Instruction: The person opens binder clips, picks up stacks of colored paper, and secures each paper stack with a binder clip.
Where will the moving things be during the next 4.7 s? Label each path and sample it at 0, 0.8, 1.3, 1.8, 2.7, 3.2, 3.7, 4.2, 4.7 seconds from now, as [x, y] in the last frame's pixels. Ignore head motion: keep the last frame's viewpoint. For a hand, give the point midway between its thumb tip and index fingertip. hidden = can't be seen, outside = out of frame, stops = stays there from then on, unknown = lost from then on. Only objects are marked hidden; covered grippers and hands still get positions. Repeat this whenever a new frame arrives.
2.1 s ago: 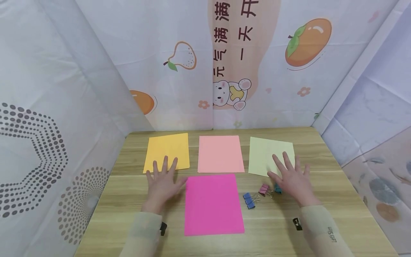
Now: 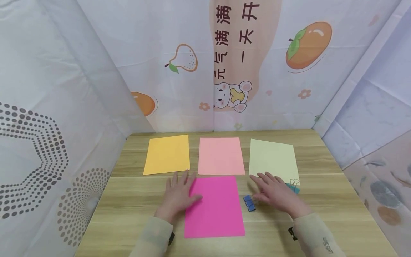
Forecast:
left hand: [196, 186] [197, 192] stops
right hand: [252, 188] [251, 196] [252, 199] [254, 203] [256, 202] stops

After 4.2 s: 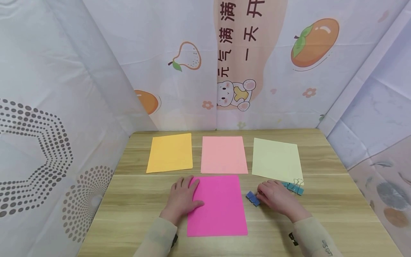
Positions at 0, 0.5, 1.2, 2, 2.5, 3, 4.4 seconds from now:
blue binder clip: [254, 198] [254, 198] [253, 196] [251, 192] stops

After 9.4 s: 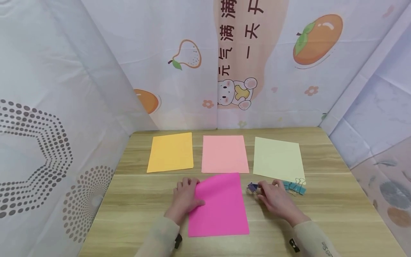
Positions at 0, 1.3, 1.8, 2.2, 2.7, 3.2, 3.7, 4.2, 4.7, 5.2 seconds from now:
left hand: [200, 195] [187, 186] [190, 189] [191, 189] [191, 191] [193, 187] [193, 184] stops

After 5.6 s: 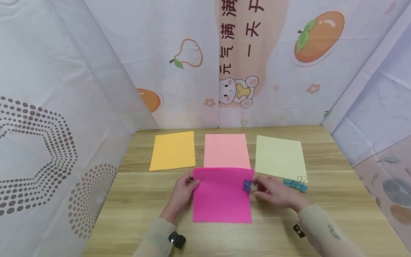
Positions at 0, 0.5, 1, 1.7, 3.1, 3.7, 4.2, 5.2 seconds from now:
magenta paper stack: [222, 195] [221, 196] [222, 194] [224, 195] [225, 197] [226, 202] stops

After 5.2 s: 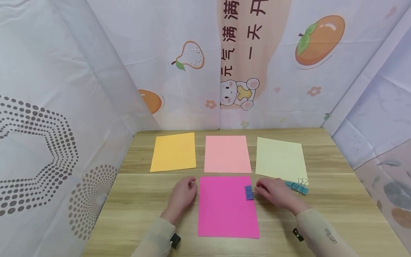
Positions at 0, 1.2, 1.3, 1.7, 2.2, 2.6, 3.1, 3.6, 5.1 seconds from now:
left hand: [194, 184] [181, 179] stops
right hand: [256, 191] [264, 190] [265, 190] [268, 190] [276, 189] [281, 192] [281, 196] stops

